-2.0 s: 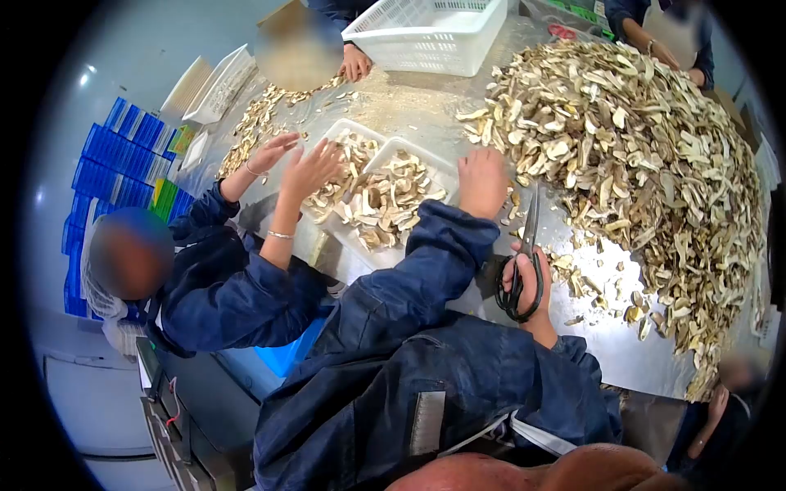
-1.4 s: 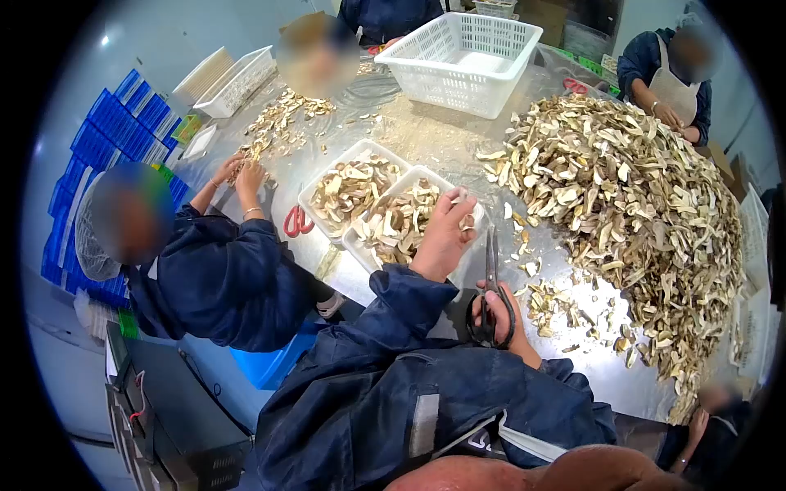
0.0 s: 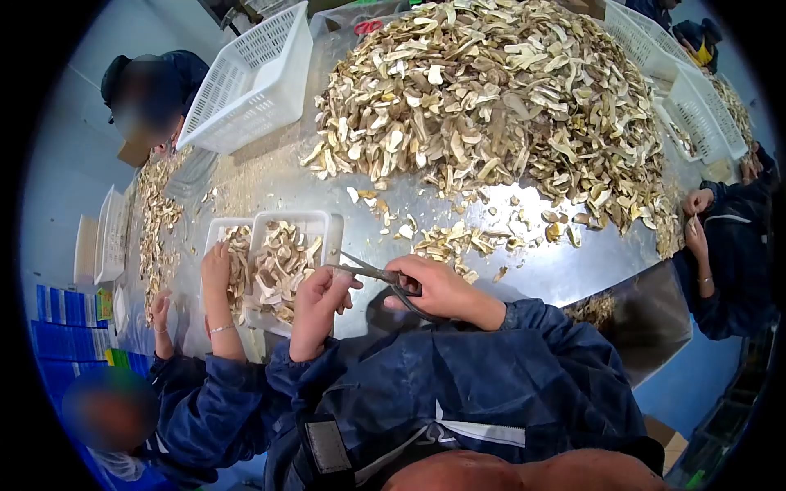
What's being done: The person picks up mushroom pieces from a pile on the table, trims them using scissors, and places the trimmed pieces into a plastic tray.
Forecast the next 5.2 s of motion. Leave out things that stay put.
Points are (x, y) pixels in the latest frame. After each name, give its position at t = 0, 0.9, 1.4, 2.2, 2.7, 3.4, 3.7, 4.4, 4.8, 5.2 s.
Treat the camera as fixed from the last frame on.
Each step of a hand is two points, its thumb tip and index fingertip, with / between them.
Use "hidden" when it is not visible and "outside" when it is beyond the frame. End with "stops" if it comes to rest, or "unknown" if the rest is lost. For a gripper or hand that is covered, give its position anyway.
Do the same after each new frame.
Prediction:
black-handled scissors: (391, 280) (393, 301) (396, 303) (418, 266) (408, 273) (459, 243) (442, 251) stops
small pale mushroom slice: (340, 270) (343, 301) (339, 305) (332, 284) (286, 278) hidden hidden hidden hidden hidden
left hand: (346, 276)/(354, 281) (349, 293)/(356, 302) (340, 290)/(353, 297) (342, 289)/(348, 282) (294, 285)/(285, 263) (300, 259)/(275, 236) (348, 197)/(344, 184) (365, 206)/(368, 196) (357, 204)/(359, 199) (387, 217)/(378, 217)
right hand: (389, 305)/(390, 275) (394, 321)/(394, 299) (385, 313)/(394, 317) (405, 272)/(410, 275) (403, 287)/(393, 274) (436, 252)/(444, 232) (427, 267)/(435, 243) stops

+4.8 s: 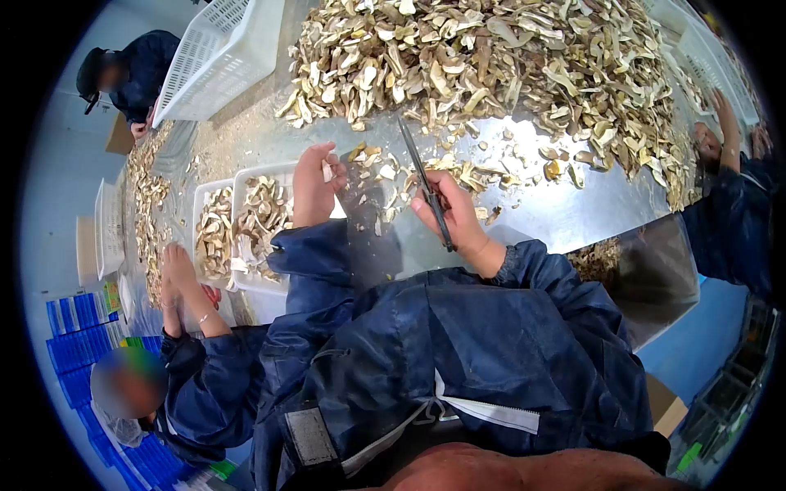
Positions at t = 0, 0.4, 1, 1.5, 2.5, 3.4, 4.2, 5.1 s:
left hand: (330, 148)/(333, 143) (366, 159)/(357, 160) (364, 170)/(357, 170) (358, 161)/(360, 160) (388, 173)/(383, 164) (367, 145)/(359, 146) (256, 176)/(259, 182) (271, 105)/(267, 89)

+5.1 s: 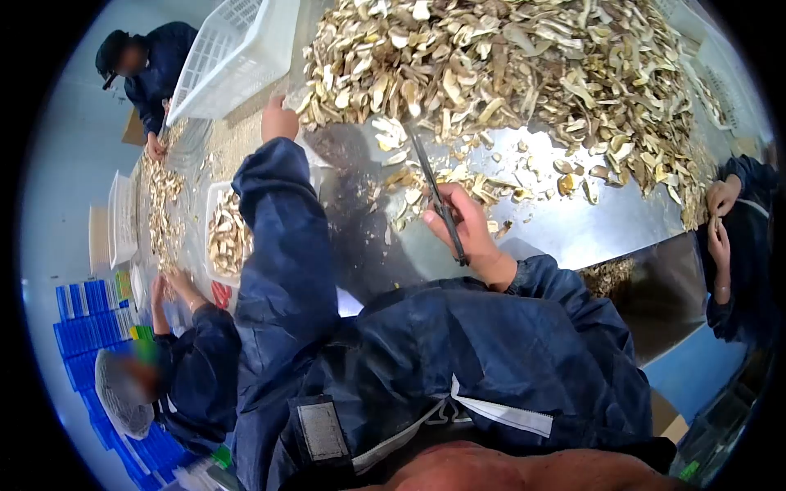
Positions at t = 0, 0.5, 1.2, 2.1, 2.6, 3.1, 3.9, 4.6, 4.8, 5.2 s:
black-handled scissors: (437, 198) (438, 203) (427, 212) (404, 221) (397, 245) (447, 186) (416, 217) (406, 235) (406, 234) (401, 243)
thin tan mushroom slice: hidden (318, 125) (347, 175) (351, 188) (341, 237) hidden hidden hidden hidden hidden
cream mushroom slice: hidden hidden hidden hidden hidden (347, 136) (341, 196) (346, 211) stops
left hand: (284, 108)/(281, 91) (324, 133)/(311, 120) (340, 184)/(339, 170) (349, 198)/(345, 190) (346, 231)/(338, 225) (350, 156)/(351, 138) (348, 206)/(331, 191) (339, 212)/(349, 217) (343, 213)/(350, 222) (350, 213)/(356, 222)
right hand: (425, 216)/(428, 193) (423, 219)/(430, 195) (416, 230)/(421, 206) (403, 253)/(417, 230) (390, 261)/(400, 244) (429, 196)/(433, 183) (398, 232)/(405, 212) (397, 254)/(408, 237) (398, 257)/(409, 235) (395, 263)/(408, 248)

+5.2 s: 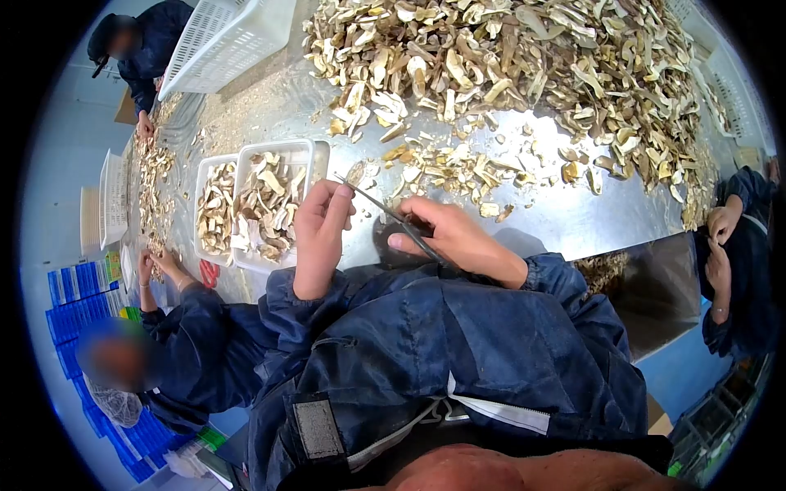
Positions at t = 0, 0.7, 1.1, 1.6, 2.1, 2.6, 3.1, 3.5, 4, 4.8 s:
black-handled scissors: (399, 222) (425, 184) (428, 183) (426, 183) (431, 181) (429, 174) (425, 185) (415, 215) (392, 230) (426, 190)
brown-edged mushroom piece: hidden (329, 124) (329, 141) hidden hidden hidden hidden hidden hidden hidden
pale mushroom sliver: hidden hidden hidden (358, 118) (259, 166) hidden hidden hidden hidden hidden
long yellowish mushroom slice: hidden hidden hidden hidden hidden (341, 84) (336, 142) (314, 158) (346, 195) hidden
left hand: (346, 188)/(352, 198) (338, 122)/(322, 122) (344, 140)/(329, 147) (353, 122)/(347, 127) (271, 167)/(257, 165) (353, 97)/(348, 91) (328, 145)/(323, 131) (299, 172)/(298, 168) (343, 196)/(340, 195) (362, 136)/(346, 128)
right hand: (392, 242)/(406, 228) (413, 194)/(414, 189) (416, 192)/(416, 190) (416, 193)/(413, 189) (418, 188)/(417, 188) (421, 187)/(417, 183) (417, 196)/(413, 189) (400, 235)/(406, 214) (382, 248)/(395, 235) (425, 192)/(412, 199)

